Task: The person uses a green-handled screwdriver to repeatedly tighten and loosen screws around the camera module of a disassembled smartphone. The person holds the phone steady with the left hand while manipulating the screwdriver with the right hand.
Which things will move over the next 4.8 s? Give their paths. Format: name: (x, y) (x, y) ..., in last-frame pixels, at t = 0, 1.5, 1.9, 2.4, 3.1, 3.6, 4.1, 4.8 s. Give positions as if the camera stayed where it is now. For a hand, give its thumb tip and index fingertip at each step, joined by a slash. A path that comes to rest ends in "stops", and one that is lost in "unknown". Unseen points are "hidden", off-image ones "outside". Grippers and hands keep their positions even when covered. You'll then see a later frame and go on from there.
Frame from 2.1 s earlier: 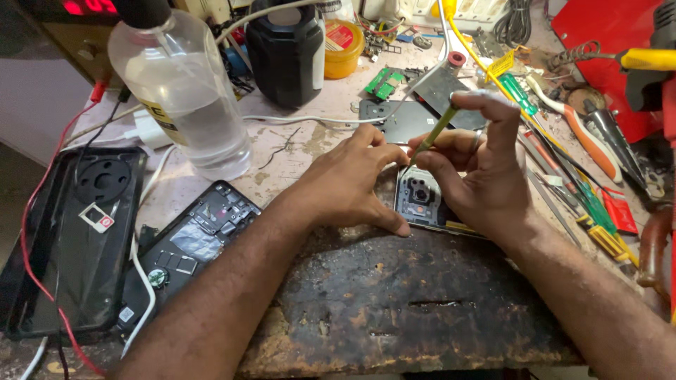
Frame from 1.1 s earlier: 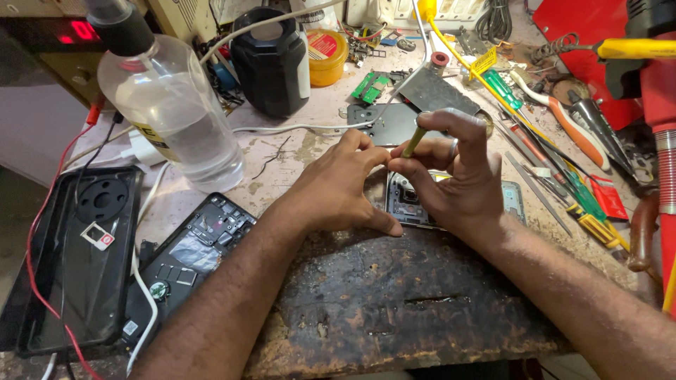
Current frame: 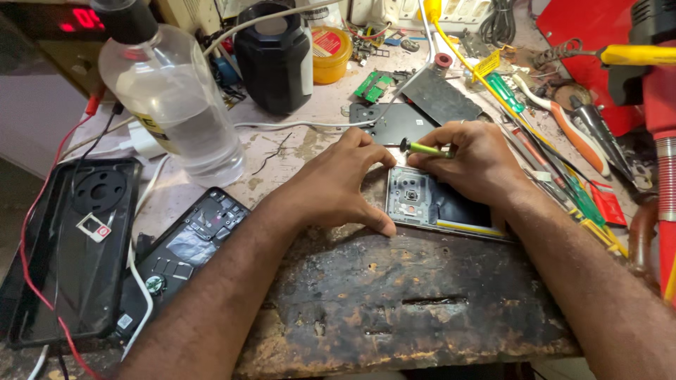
green-handled screwdriver: (430, 150) (422, 134) (428, 134) (421, 141) (417, 142) (419, 151) (426, 149) (415, 159)
right hand: (412, 162)/(414, 152) (420, 155)/(403, 146) (413, 152)/(463, 87) (409, 162)/(447, 109) (405, 166)/(438, 110) (398, 172)/(444, 116) (401, 167)/(450, 121) (398, 186)/(438, 138)

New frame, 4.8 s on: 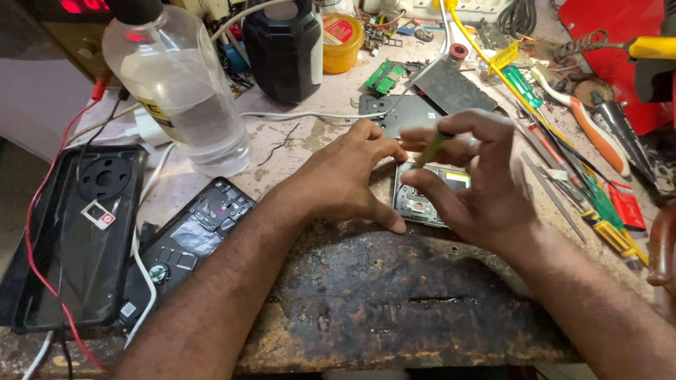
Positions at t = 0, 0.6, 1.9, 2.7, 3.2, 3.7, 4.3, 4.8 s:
green-handled screwdriver: (428, 153) (421, 154) (468, 112) (412, 193) (414, 194) (424, 171) (432, 154) (426, 159)
right hand: (408, 181)/(452, 132) (407, 178)/(437, 123) (456, 131)/(449, 117) (405, 209)/(396, 192) (404, 211)/(398, 197) (415, 194)/(410, 184) (421, 174)/(464, 102) (416, 181)/(452, 112)

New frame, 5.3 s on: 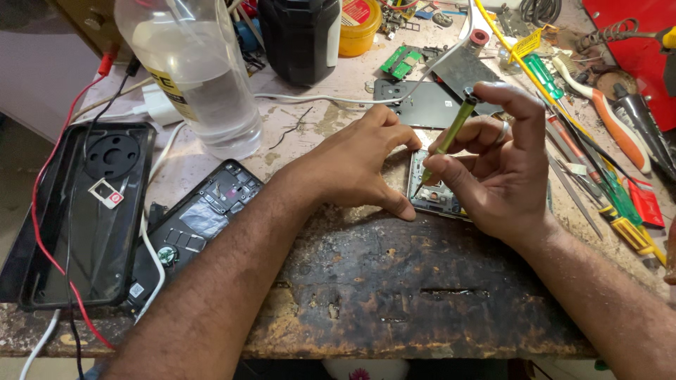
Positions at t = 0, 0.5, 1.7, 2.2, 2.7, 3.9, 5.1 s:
green-handled screwdriver: (445, 146) (443, 147) (443, 146) (449, 149) (449, 151) (456, 161) (442, 168)
left hand: (410, 225)/(415, 144) (415, 204)/(420, 142) (411, 199)/(418, 145) (412, 199)/(419, 146) (411, 199)/(420, 148) (408, 227)/(421, 145) (407, 222)/(416, 146)
right hand: (433, 165)/(479, 95) (432, 168)/(476, 97) (433, 167)/(473, 98) (439, 166)/(487, 110) (437, 170)/(487, 118) (449, 169)/(504, 130) (430, 193)/(473, 144)

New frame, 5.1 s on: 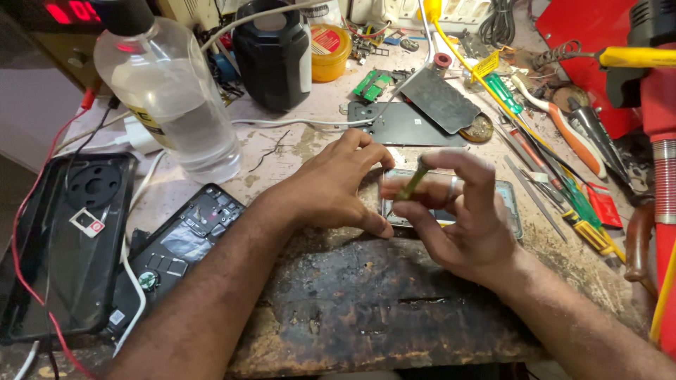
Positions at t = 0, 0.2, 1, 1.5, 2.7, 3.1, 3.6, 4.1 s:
green-handled screwdriver: (409, 187) (408, 185) (404, 191) (402, 195) (436, 119) (435, 141) (429, 164) (421, 215)
right hand: (401, 210)/(434, 164) (405, 205)/(439, 157) (400, 214)/(426, 167) (395, 214)/(428, 167) (432, 136)/(430, 142) (418, 168)/(417, 154) (418, 181)/(417, 173) (419, 225)/(405, 212)

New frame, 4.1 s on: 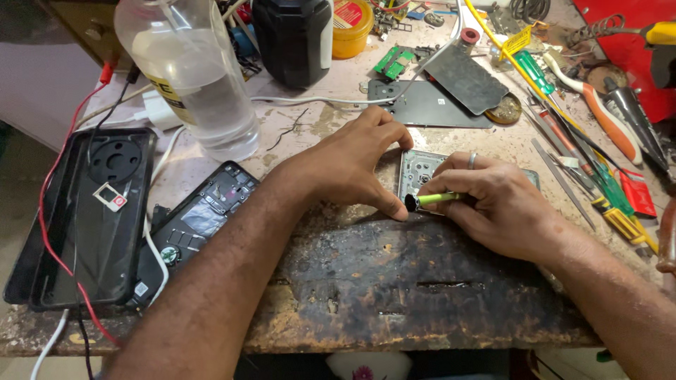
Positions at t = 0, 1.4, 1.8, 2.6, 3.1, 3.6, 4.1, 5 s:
green-handled screwdriver: (440, 197) (480, 154) (472, 164) (465, 164) (464, 164) (464, 167) (454, 171) (453, 167)
right hand: (437, 208)/(423, 194) (469, 165)/(516, 102) (455, 185)/(516, 139) (452, 181)/(509, 136) (449, 182)/(506, 140) (458, 177)/(508, 137) (428, 197)/(480, 140) (436, 186)/(483, 138)

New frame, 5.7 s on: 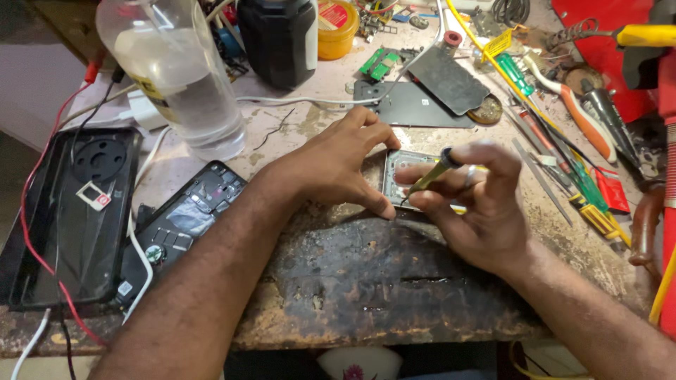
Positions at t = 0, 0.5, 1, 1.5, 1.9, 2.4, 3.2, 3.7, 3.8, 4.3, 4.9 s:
green-handled screwdriver: (427, 179) (428, 178) (432, 163) (434, 118) (422, 121) (415, 121) (419, 168) (421, 172) (421, 172) (463, 120) (449, 139)
left hand: (387, 218)/(397, 146) (387, 220)/(397, 145) (388, 222)/(395, 149) (388, 143)/(390, 125) (384, 152)/(385, 133) (370, 151)/(383, 129) (380, 222)/(393, 143) stops
right hand: (420, 199)/(459, 157) (415, 200)/(459, 158) (421, 186)/(469, 131) (418, 136)/(418, 125) (411, 128)/(416, 117) (405, 128)/(413, 122) (413, 183)/(414, 167) (410, 183)/(411, 172) (412, 184)/(413, 172) (459, 128)/(452, 108) (438, 151)/(488, 102)

